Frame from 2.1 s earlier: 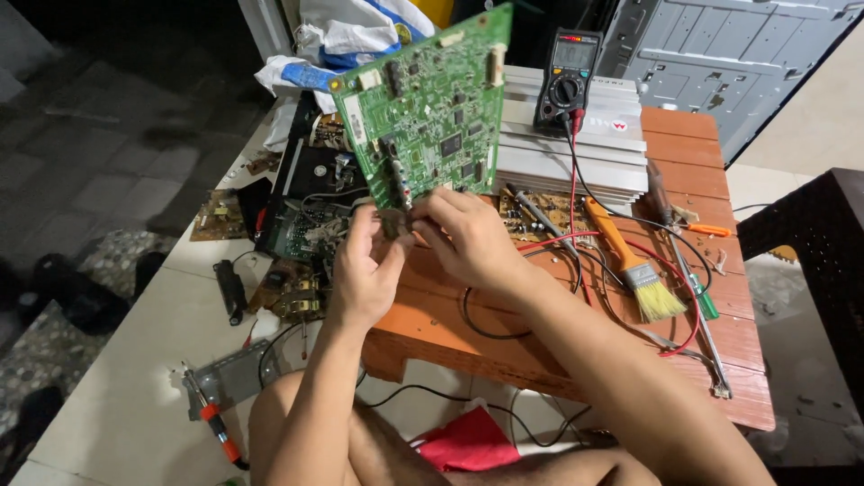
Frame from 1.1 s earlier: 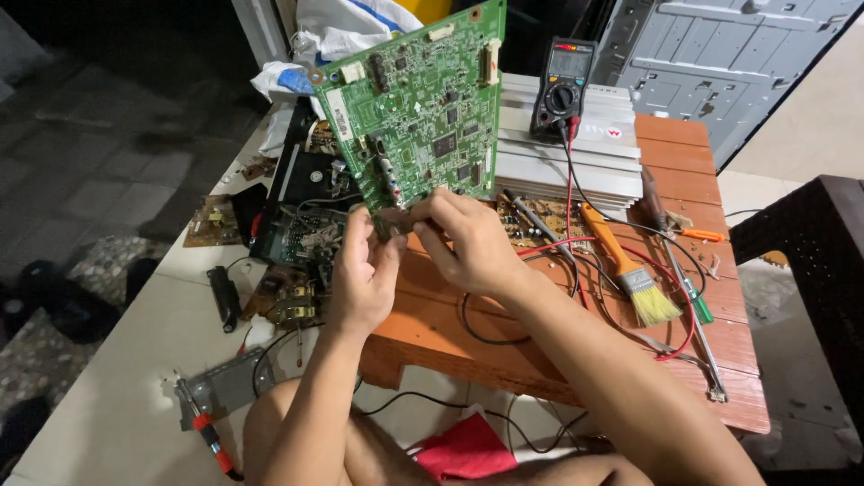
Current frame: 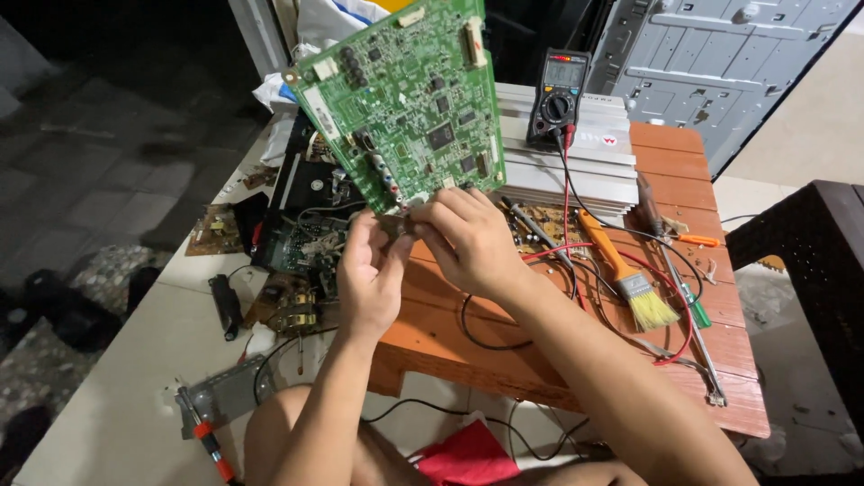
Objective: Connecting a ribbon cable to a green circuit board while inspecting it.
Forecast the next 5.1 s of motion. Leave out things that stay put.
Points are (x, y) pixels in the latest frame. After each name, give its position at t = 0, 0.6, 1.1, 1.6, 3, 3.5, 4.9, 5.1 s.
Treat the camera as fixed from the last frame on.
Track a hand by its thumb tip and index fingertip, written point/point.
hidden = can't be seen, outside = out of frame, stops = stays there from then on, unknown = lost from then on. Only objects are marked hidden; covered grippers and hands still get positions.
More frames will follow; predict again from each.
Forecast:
green circuit board: (406, 104) (422, 108) (438, 111) (443, 114) (454, 112) (397, 106) (334, 118) (334, 116)
left hand: (412, 236)/(404, 210) (406, 236)/(400, 211) (408, 237)/(396, 207) (403, 235)/(393, 200) (402, 234)/(392, 212) (392, 230)/(383, 213) (395, 244)/(383, 216) (394, 245)/(380, 217)

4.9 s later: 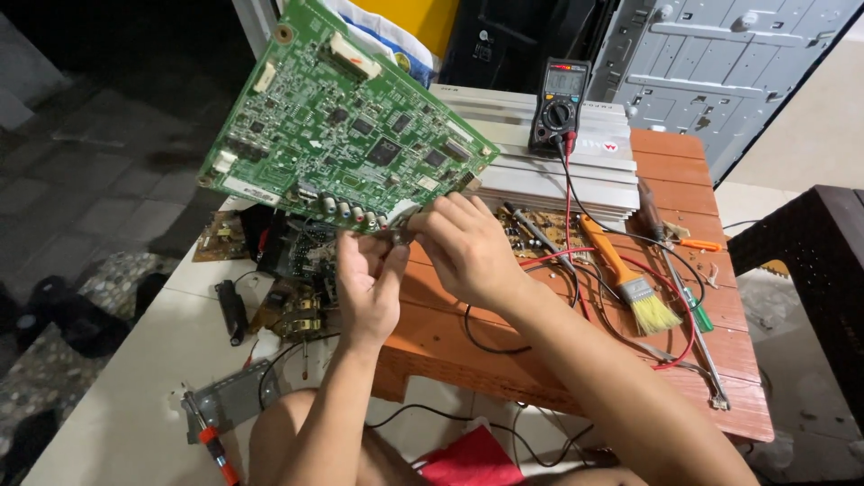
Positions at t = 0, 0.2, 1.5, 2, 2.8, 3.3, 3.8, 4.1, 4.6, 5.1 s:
green circuit board: (340, 128) (340, 126) (346, 119) (365, 124) (366, 121) (303, 159) (309, 173) (314, 176) (326, 160) (339, 154)
left hand: (398, 250)/(386, 222) (397, 251)/(383, 223) (401, 249)/(387, 221) (405, 249)/(393, 222) (403, 248)/(392, 224) (394, 244)/(374, 221) (403, 254)/(396, 246) (403, 253)/(399, 249) (404, 257)/(383, 241) (407, 254)/(385, 232)
right hand: (413, 228)/(409, 226) (412, 227)/(407, 228) (413, 232)/(411, 233) (416, 229)/(424, 236) (418, 232)/(419, 234) (431, 219)/(423, 218) (423, 229)/(410, 223) (419, 231)/(411, 227) (410, 233)/(411, 231) (418, 233)/(420, 231)

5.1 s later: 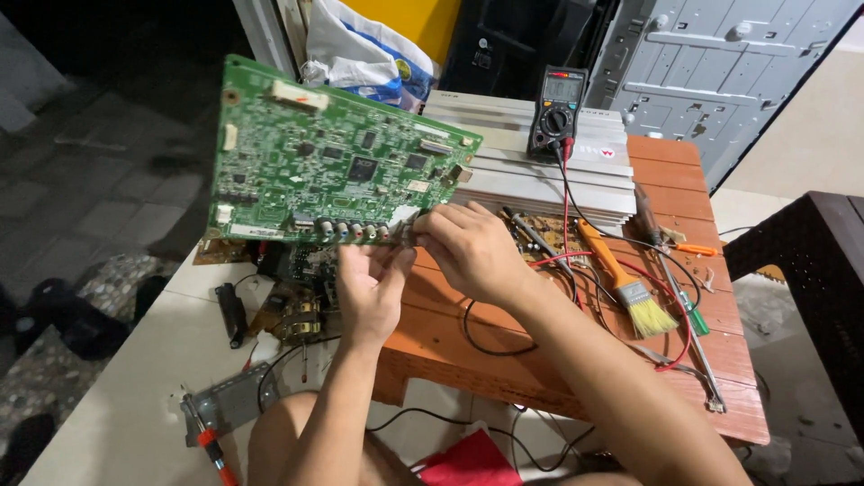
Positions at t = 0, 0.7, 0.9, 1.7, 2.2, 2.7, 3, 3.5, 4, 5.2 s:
green circuit board: (340, 159) (344, 148) (340, 154) (370, 143) (381, 141) (370, 140) (362, 134) (365, 136) (372, 140) (368, 161)
right hand: (417, 236)/(418, 235) (418, 240)/(428, 243) (416, 241)/(424, 244) (417, 237)/(425, 244) (417, 237)/(428, 243) (417, 238)/(422, 243) (416, 233)/(419, 233) (416, 235)/(426, 242) (414, 231)/(418, 234) (330, 477)/(322, 469)

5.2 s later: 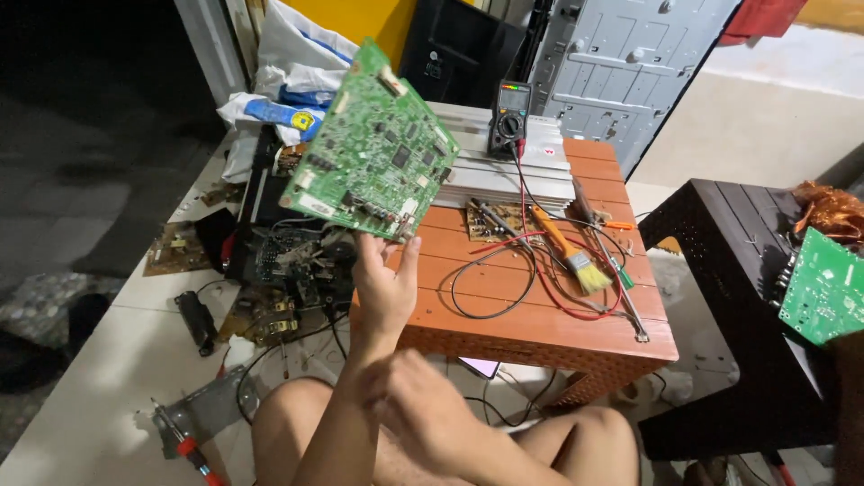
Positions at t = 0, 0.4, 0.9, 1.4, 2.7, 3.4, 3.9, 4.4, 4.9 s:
green circuit board: (373, 151) (408, 153) (413, 159) (414, 154) (418, 156) (418, 152) (379, 135) (376, 146) (372, 157)
small thin metal blade: hidden hidden (443, 247) (416, 236) hidden hidden (432, 221) (433, 219) hidden
left hand: (416, 243)/(387, 213) (419, 249)/(397, 223) (413, 251)/(387, 220) (417, 251)/(386, 215) (421, 252)/(402, 232) (416, 255)/(400, 232) (421, 239)/(399, 205) (420, 238)/(399, 210) (419, 242)/(399, 214)
right hand: (378, 404)/(373, 397) (399, 422)/(403, 416) (451, 251)/(444, 246) (422, 238)/(418, 237) (426, 239)/(422, 240) (426, 240)/(422, 242) (437, 225)/(438, 221) (443, 218)/(441, 216) (444, 221)/(441, 220)

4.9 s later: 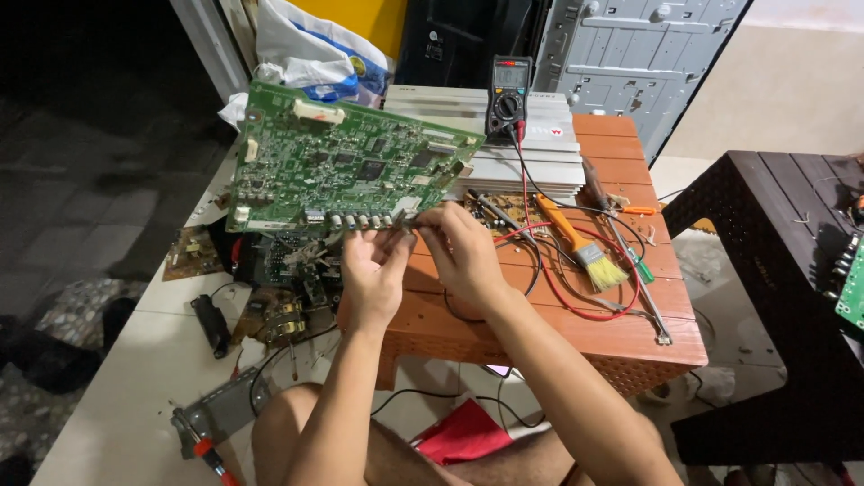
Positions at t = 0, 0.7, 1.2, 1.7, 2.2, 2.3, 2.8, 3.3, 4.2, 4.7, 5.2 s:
green circuit board: (347, 161) (359, 157) (362, 147) (337, 175) (337, 185) (333, 184) (334, 168) (343, 168) (350, 160) stops

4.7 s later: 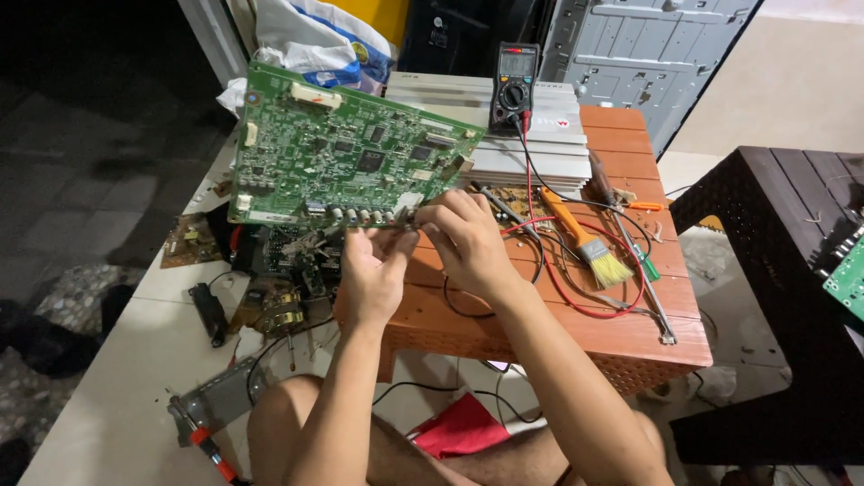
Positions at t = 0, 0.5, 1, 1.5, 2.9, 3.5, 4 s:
green circuit board: (348, 151) (350, 147) (327, 161) (319, 162) (318, 158) (314, 162) (315, 165)
small thin metal blade: hidden hidden (414, 214) (415, 215) (424, 216) (423, 244) (423, 244)

